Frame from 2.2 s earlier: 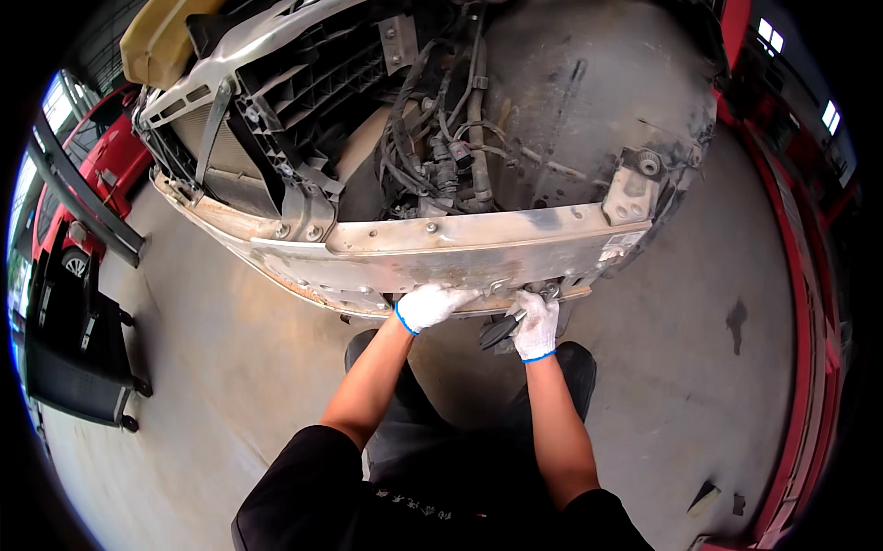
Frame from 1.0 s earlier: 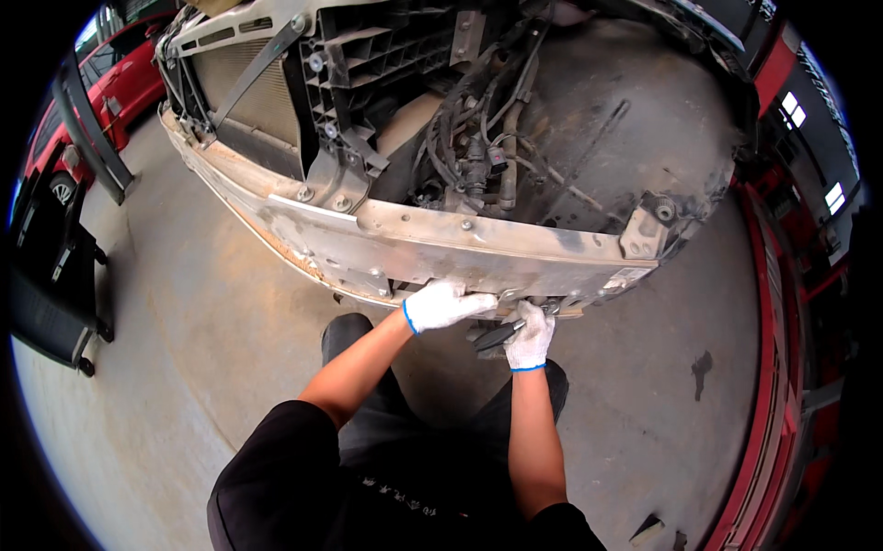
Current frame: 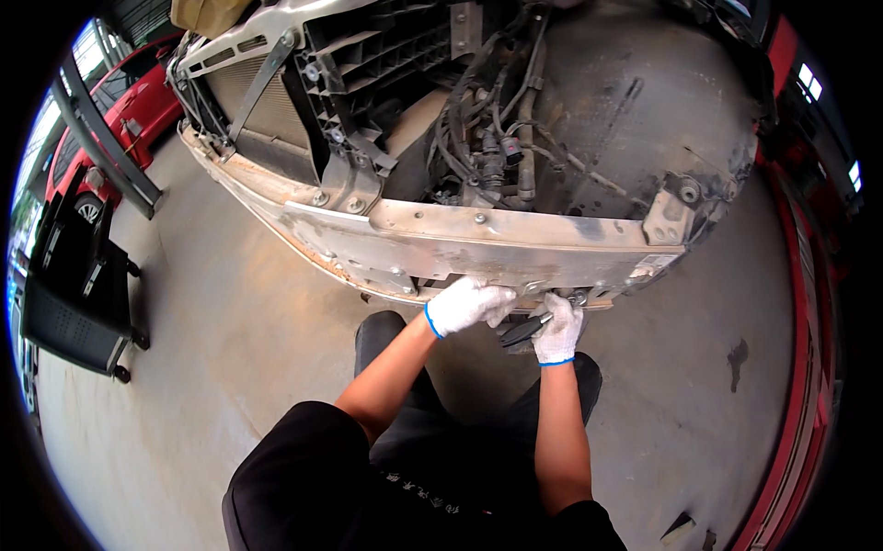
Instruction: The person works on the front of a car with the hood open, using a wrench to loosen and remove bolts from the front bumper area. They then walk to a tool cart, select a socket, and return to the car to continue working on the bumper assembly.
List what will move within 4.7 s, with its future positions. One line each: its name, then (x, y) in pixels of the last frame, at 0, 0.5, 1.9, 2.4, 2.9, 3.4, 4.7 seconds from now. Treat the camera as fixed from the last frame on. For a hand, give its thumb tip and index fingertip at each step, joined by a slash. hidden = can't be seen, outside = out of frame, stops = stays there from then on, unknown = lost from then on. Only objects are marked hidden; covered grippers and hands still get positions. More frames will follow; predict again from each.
round car horn with metal bracket: (530, 296) (534, 296) (491, 305) (508, 355) (530, 348) (515, 349) (510, 345)
black-handled ratchet wrench: (526, 328) (537, 322) (537, 303) (555, 385) (569, 377) (558, 377) (549, 377)
left hand: (513, 293)/(506, 310) (518, 283)/(531, 307) (499, 349)/(502, 353) (459, 389)/(474, 385) (490, 384)/(495, 383) stops
right hand: (553, 295)/(544, 299) (552, 285)/(540, 286) (517, 309)/(511, 293) (525, 372)/(528, 353) (549, 360)/(551, 344) (535, 361)/(539, 345) (529, 357)/(537, 341)

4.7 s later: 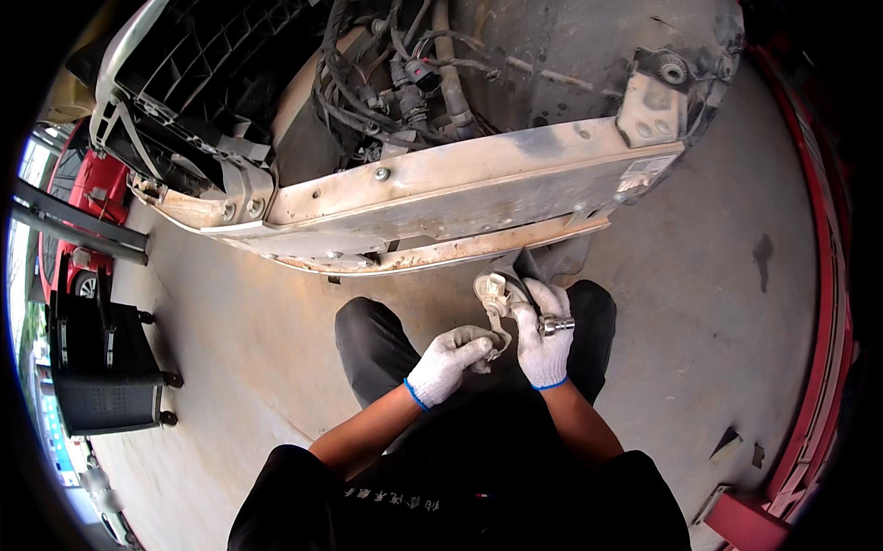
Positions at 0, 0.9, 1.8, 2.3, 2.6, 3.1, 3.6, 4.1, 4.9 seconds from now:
round car horn with metal bracket: (499, 292) (499, 289) (511, 287) (511, 285) (513, 284) (510, 292) (494, 305) (467, 329) (414, 304)
black-handled ratchet wrench: (550, 324) (549, 325) (561, 323) (562, 320) (568, 319) (565, 320) (542, 321) (610, 341) hidden
left hand: (487, 343)/(497, 341) (480, 338)/(498, 344) (488, 340)/(492, 347) (483, 336)/(490, 349) (493, 355)/(492, 355) (489, 352)/(499, 349) (497, 344)/(500, 326) (439, 313)/(453, 329) (379, 333)/(402, 316)
right hand: (522, 304)/(528, 283) (520, 306)/(526, 283) (531, 305)/(538, 284) (536, 301)/(536, 286) (536, 301)/(541, 281) (536, 304)/(538, 287) (522, 323)/(516, 320) (624, 317)/(617, 328) (523, 264)/(521, 251)

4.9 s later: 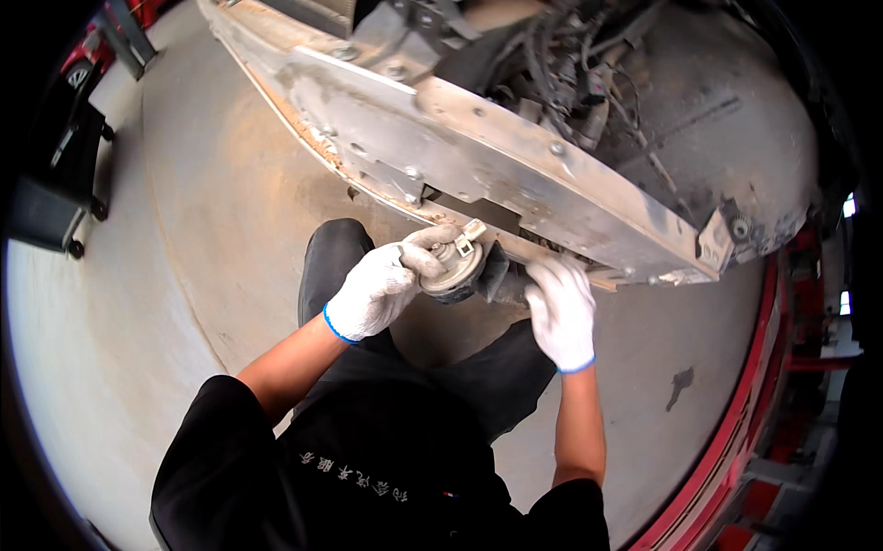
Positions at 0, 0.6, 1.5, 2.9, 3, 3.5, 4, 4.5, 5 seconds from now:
round car horn with metal bracket: (457, 267) (492, 218) (433, 290) (437, 285) (437, 285) (450, 284) (453, 302) (436, 313) (445, 304)
black wiring plug with cable: hidden hidden (502, 295) (497, 302) (497, 302) (507, 310) (501, 317) (478, 323) (480, 307)
left hand: (405, 277)/(434, 273) (491, 259)/(486, 243) (406, 307)/(410, 300) (398, 323)/(402, 318) (398, 323)/(401, 318) (409, 289)/(417, 294) (424, 328)/(417, 241) (432, 330)/(444, 294) (444, 307)/(452, 279)
right hand: (541, 283)/(542, 271) (546, 196)/(552, 185) (509, 276)/(506, 267) (512, 257)/(503, 276) (512, 258)/(503, 277) (514, 286)/(503, 285) (490, 338)/(517, 316) (471, 346)/(499, 325) (475, 331)/(496, 298)

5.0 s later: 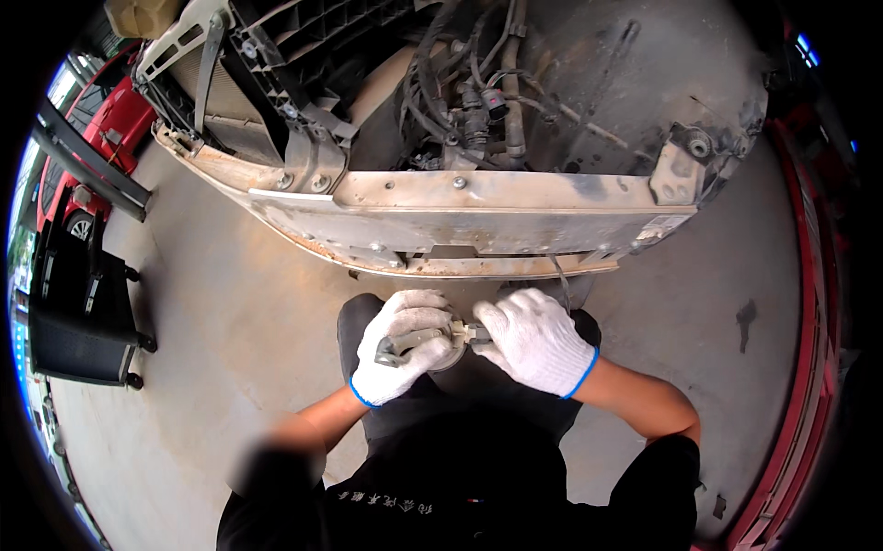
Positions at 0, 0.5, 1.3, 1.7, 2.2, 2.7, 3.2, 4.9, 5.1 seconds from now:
round car horn with metal bracket: (443, 342) (462, 289) hidden hidden hidden hidden hidden hidden hidden
black wiring plug with cable: (477, 333) (500, 267) hidden hidden hidden hidden hidden hidden hidden
left hand: (442, 344)/(442, 319) (457, 287)/(449, 270) (513, 263)/(509, 244) (515, 249)/(507, 230) (502, 246)/(493, 232) (488, 325)/(482, 301) (505, 290)/(499, 280) (495, 275)/(488, 252) (495, 283)/(495, 255)
right hand: (481, 355)/(488, 321) (523, 320)/(530, 277) (542, 219)/(543, 211) (547, 210)/(551, 197) (539, 202)/(545, 185) (542, 207)/(548, 192) (622, 329)/(637, 316) (557, 367)/(556, 369) (560, 371)/(562, 374)

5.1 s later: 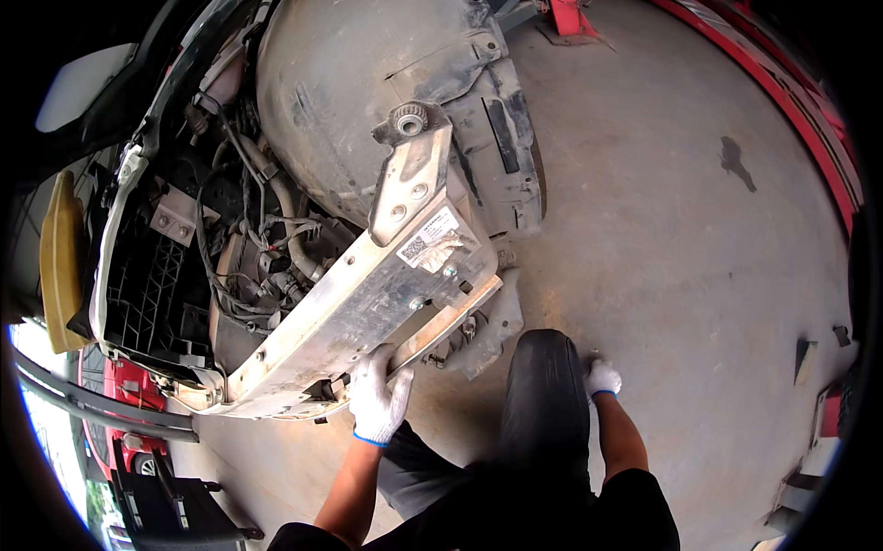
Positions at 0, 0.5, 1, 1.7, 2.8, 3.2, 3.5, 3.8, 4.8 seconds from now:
black-handled ratchet wrench: hidden (513, 417) (441, 424) (391, 416) (330, 436) (216, 445) (214, 440) (209, 436) (202, 425)
blue-handled screwdriver: hidden (535, 362) (462, 348) (415, 357) hidden hidden hidden hidden (356, 423)
left hand: (407, 373)/(390, 352) (517, 440)/(500, 388) (452, 439)/(455, 428) (366, 405)/(374, 397) (336, 425)/(351, 419) (227, 418)/(206, 404) (224, 415)/(223, 408) (218, 412)/(219, 405) (209, 400)/(218, 402)
right hand: (593, 368)/(598, 367) (517, 367)/(525, 360) (455, 356)/(449, 350) (413, 362)/(402, 340) (413, 388)/(448, 387) (410, 385)/(413, 387) (393, 404)/(393, 401) (387, 418)/(381, 399) (327, 427)/(331, 432)

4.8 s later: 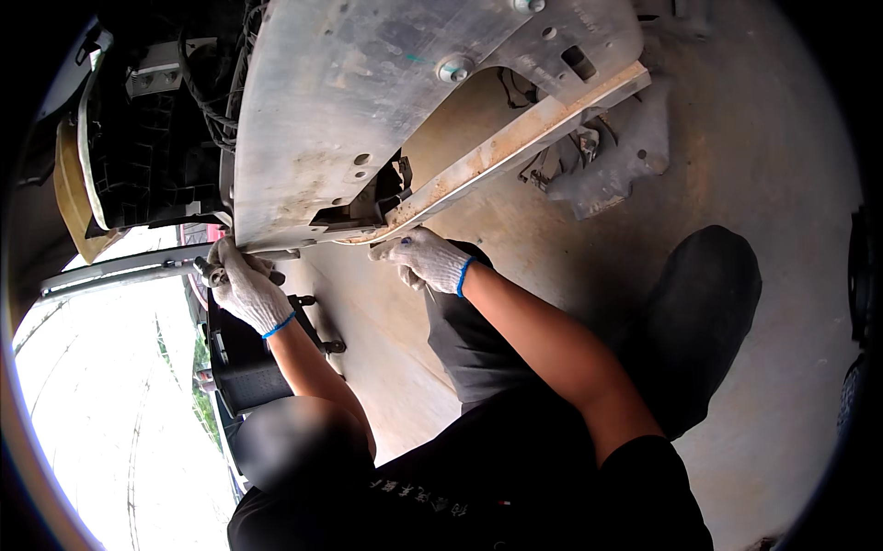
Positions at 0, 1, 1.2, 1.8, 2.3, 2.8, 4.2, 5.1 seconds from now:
blue-handled screwdriver: (411, 251) (400, 248) (398, 247) (390, 247) (394, 244) (408, 285) hidden hidden
right hand: (371, 255)/(380, 261) (380, 261)/(376, 266) (380, 259)/(378, 263) (372, 260)/(365, 248) (376, 259)/(371, 257) (374, 253)/(365, 252) (380, 251)/(378, 257) (370, 251)/(365, 264)

